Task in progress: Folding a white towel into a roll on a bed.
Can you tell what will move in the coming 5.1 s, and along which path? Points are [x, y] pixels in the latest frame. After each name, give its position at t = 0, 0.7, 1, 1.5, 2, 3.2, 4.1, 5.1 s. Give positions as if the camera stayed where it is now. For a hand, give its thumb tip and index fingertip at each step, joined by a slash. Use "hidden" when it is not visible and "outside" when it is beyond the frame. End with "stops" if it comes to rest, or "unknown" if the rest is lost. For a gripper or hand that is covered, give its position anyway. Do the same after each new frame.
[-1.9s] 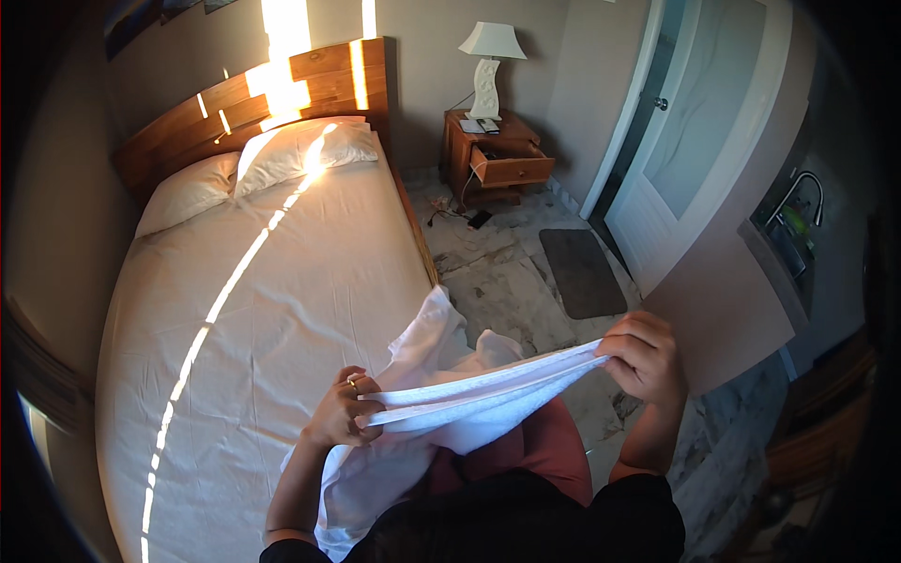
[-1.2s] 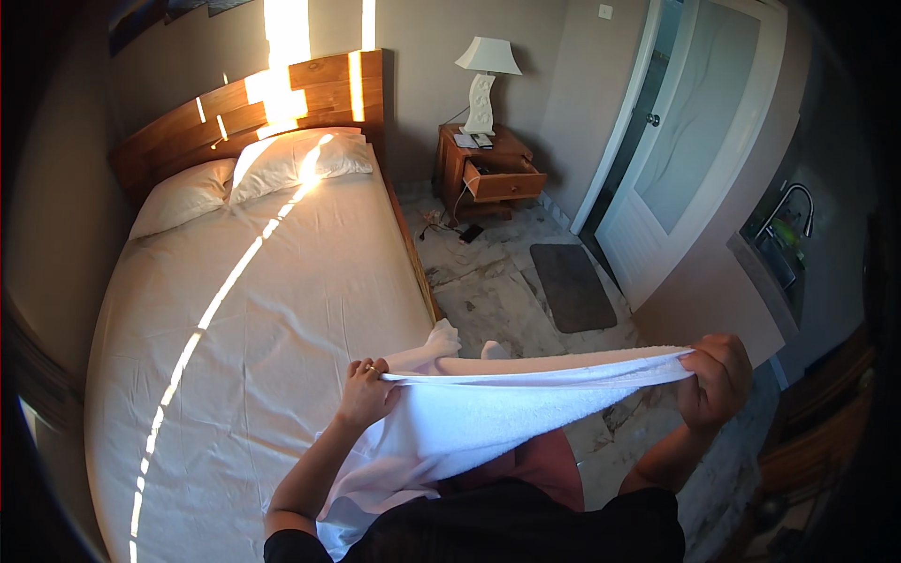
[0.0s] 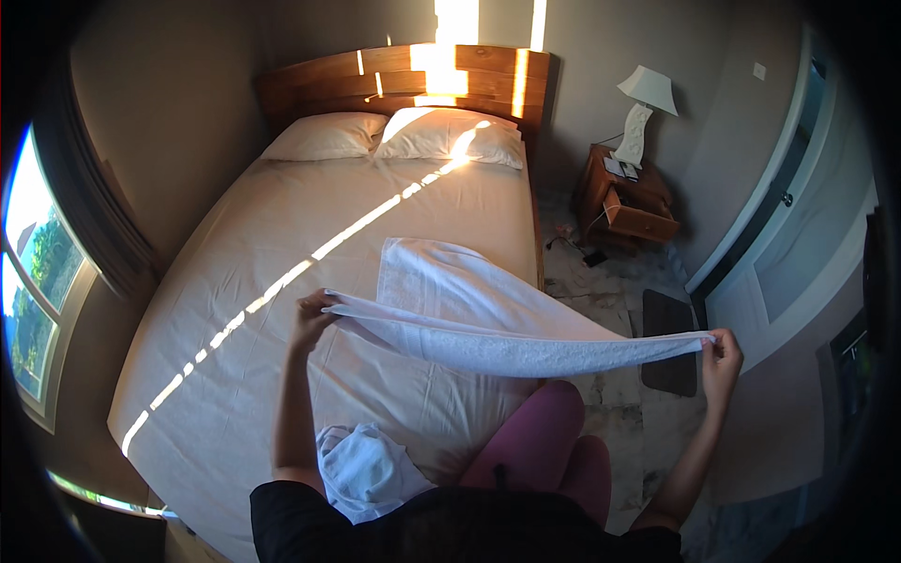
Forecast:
white towel: [479, 317] [485, 318] [481, 317] [493, 330] [588, 314] [502, 265] [511, 371] [488, 205]
left hand: [343, 313]/[342, 307] [480, 386]/[470, 372] [484, 394]/[479, 380] [456, 353]/[451, 345] [426, 329]/[424, 322] [266, 211]/[254, 205] [379, 341]/[376, 337] [288, 96]/[289, 91]
right hand: [704, 340]/[707, 340] [478, 385]/[485, 376] [491, 390]/[498, 384] [571, 342]/[580, 340] [747, 226]/[753, 228] [818, 203]/[818, 204] [728, 285]/[731, 287] [704, 143]/[698, 133]

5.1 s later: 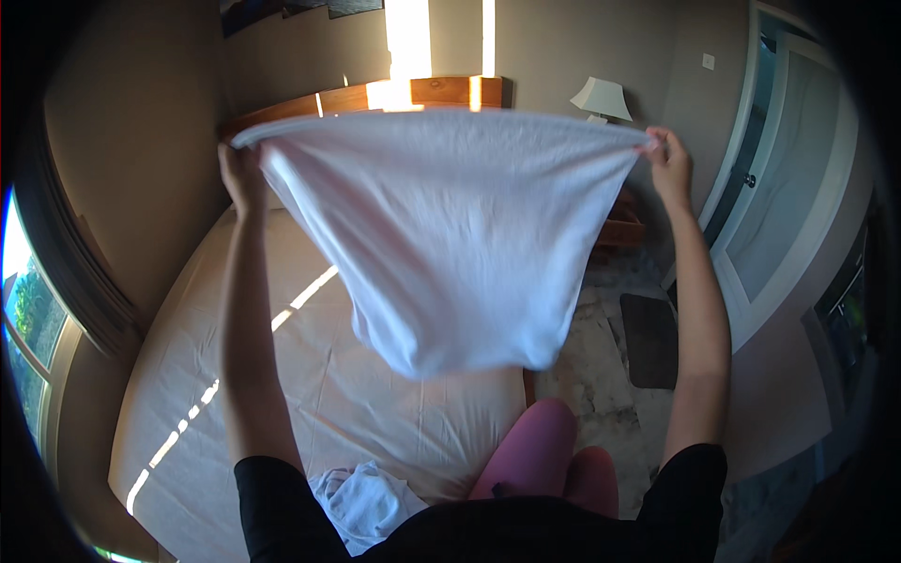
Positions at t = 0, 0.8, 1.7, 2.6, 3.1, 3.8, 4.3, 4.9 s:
white towel: [453, 239] [390, 334] [380, 349] [393, 343] [397, 350] [402, 352] [402, 352] [406, 338]
left hand: [253, 149]/[253, 144] [272, 424]/[271, 420] [270, 448]/[261, 446] [272, 443]/[260, 436] [281, 454]/[276, 451] [292, 464]/[292, 456] [293, 462]/[290, 451] [240, 425]/[241, 421]
right hand: [658, 146]/[651, 137] [525, 391]/[519, 391] [515, 407]/[515, 399] [523, 383]/[525, 379] [528, 390]/[531, 391] [540, 401]/[532, 399] [534, 405]/[528, 397] [553, 374]/[553, 368]

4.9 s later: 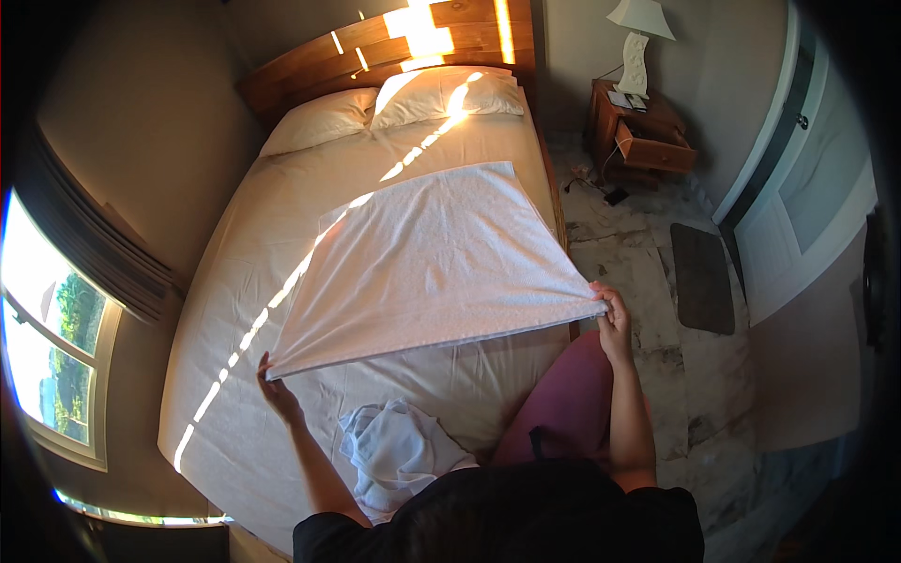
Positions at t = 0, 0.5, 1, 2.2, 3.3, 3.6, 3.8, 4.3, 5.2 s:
white towel: [434, 265] [430, 338] [425, 315] [435, 315] [434, 298] [456, 288] [474, 289] [492, 293] [499, 296]
left hand: [270, 370]/[271, 365] [214, 431]/[212, 426] [257, 340]/[261, 336] [316, 310]/[316, 320] [312, 362]/[306, 360] [402, 343]/[390, 332] [456, 347]/[447, 334] [449, 333]/[456, 316] [426, 328]/[438, 313]
right hand: [596, 306]/[595, 299] [668, 338]/[670, 333] [585, 251]/[584, 249] [532, 251]/[538, 253] [575, 285]/[586, 284] [447, 349]/[444, 310] [453, 342]/[438, 314] [507, 323]/[496, 297] [560, 295]/[569, 284]

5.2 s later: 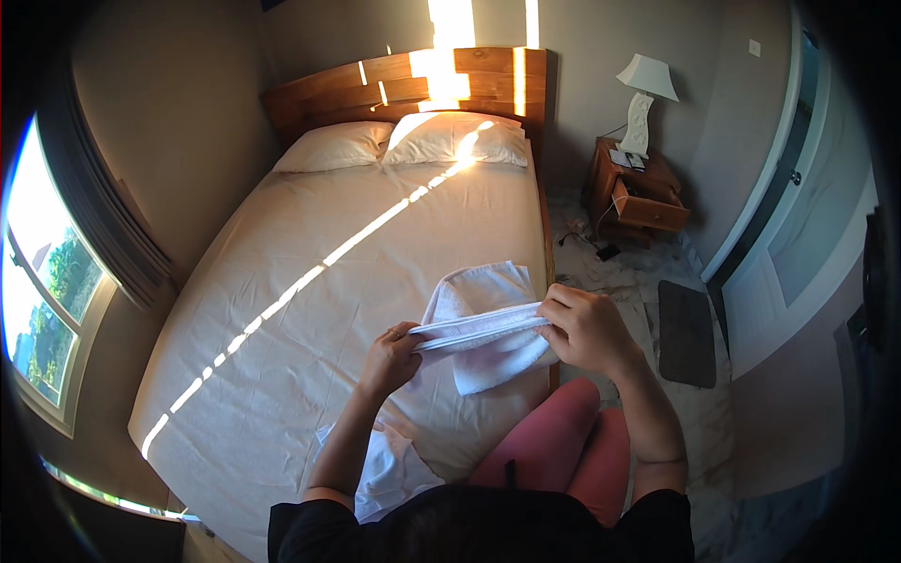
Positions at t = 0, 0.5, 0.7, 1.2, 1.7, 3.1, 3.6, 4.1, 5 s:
white towel: [486, 328] [486, 330] [485, 332] [487, 327] [495, 158] [459, 289] [460, 305] [456, 317] [459, 314]
left hand: [415, 352]/[427, 339] [408, 348]/[406, 338] [416, 347]/[413, 339] [408, 333]/[403, 321] [333, 85]/[320, 80] [410, 391]/[407, 383] [402, 406]/[403, 397] [457, 386]/[451, 361] [437, 304]/[419, 289]
right hand: [541, 329]/[549, 320] [558, 328]/[574, 320] [563, 330]/[562, 325] [578, 319]/[573, 314] [640, 69]/[652, 62] [546, 357]/[538, 348] [548, 381]/[544, 374] [457, 384]/[460, 356] [479, 301]/[491, 279]

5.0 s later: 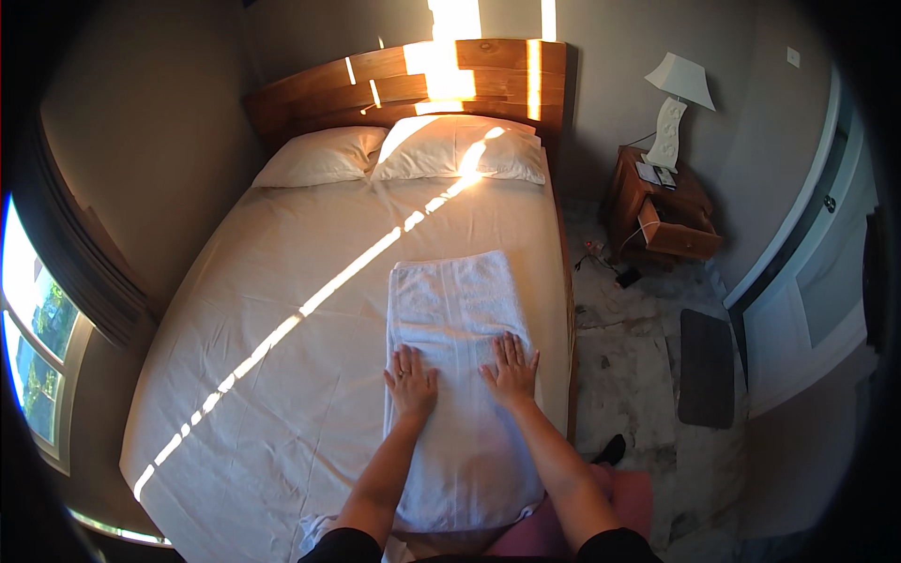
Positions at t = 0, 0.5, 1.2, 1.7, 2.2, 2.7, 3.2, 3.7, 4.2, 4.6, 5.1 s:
white towel: [459, 383] [461, 372] [465, 360] [458, 366] [454, 371] [460, 391] [458, 402] [460, 407] [468, 404] [457, 386] [467, 394]
left hand: [433, 370]/[412, 350] [400, 297]/[385, 298] [396, 277]/[392, 274] [398, 274]/[394, 273] [453, 379]/[434, 351] [412, 435]/[388, 408] [409, 494]/[394, 464] [390, 502]/[393, 483] [388, 483]/[384, 471] [378, 451]/[380, 454] [457, 501]/[476, 484]
right hand: [483, 368]/[499, 339] [490, 304]/[510, 280] [494, 273]/[499, 264] [495, 266]/[502, 259] [462, 383]/[469, 350] [490, 426]/[500, 397] [530, 472]/[544, 451] [538, 499]/[536, 483] [533, 488]/[534, 478] [524, 458]/[528, 461] [529, 463]/[541, 464]

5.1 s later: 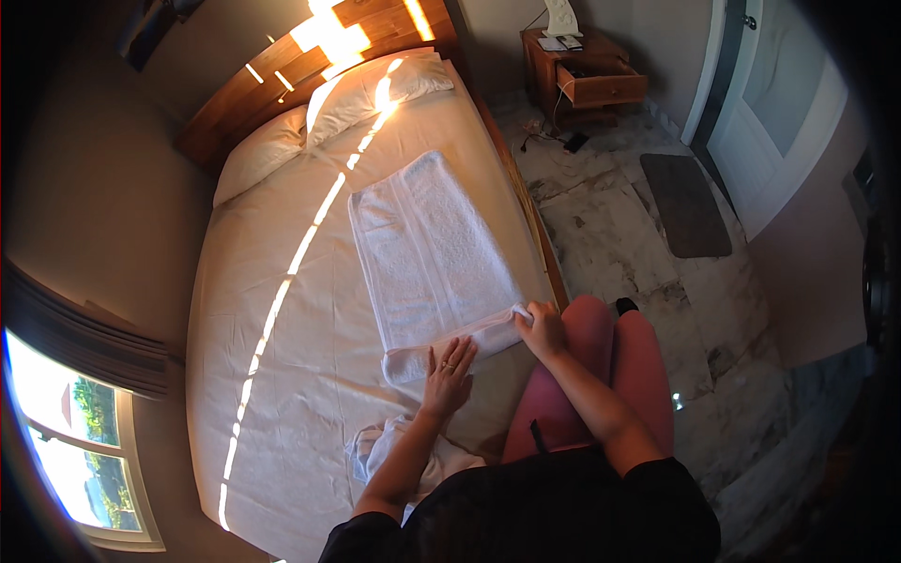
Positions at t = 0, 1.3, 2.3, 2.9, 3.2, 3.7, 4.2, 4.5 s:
white towel: [434, 270] [435, 286] [427, 276] [431, 271] [432, 279] [440, 303] [436, 295] [434, 291]
left hand: [465, 373]/[472, 348] [403, 392]/[413, 377] [420, 363]/[409, 343] [402, 355]/[408, 331] [388, 358]/[395, 335] [402, 393]/[400, 373] [409, 363]/[407, 351] [441, 377]/[419, 337]
right hand: [518, 317]/[530, 314] [518, 347]/[508, 341] [513, 313]/[514, 301] [505, 316]/[490, 302] [518, 315]/[496, 302] [531, 347]/[519, 332] [517, 321]/[518, 306] [501, 359]/[484, 325]

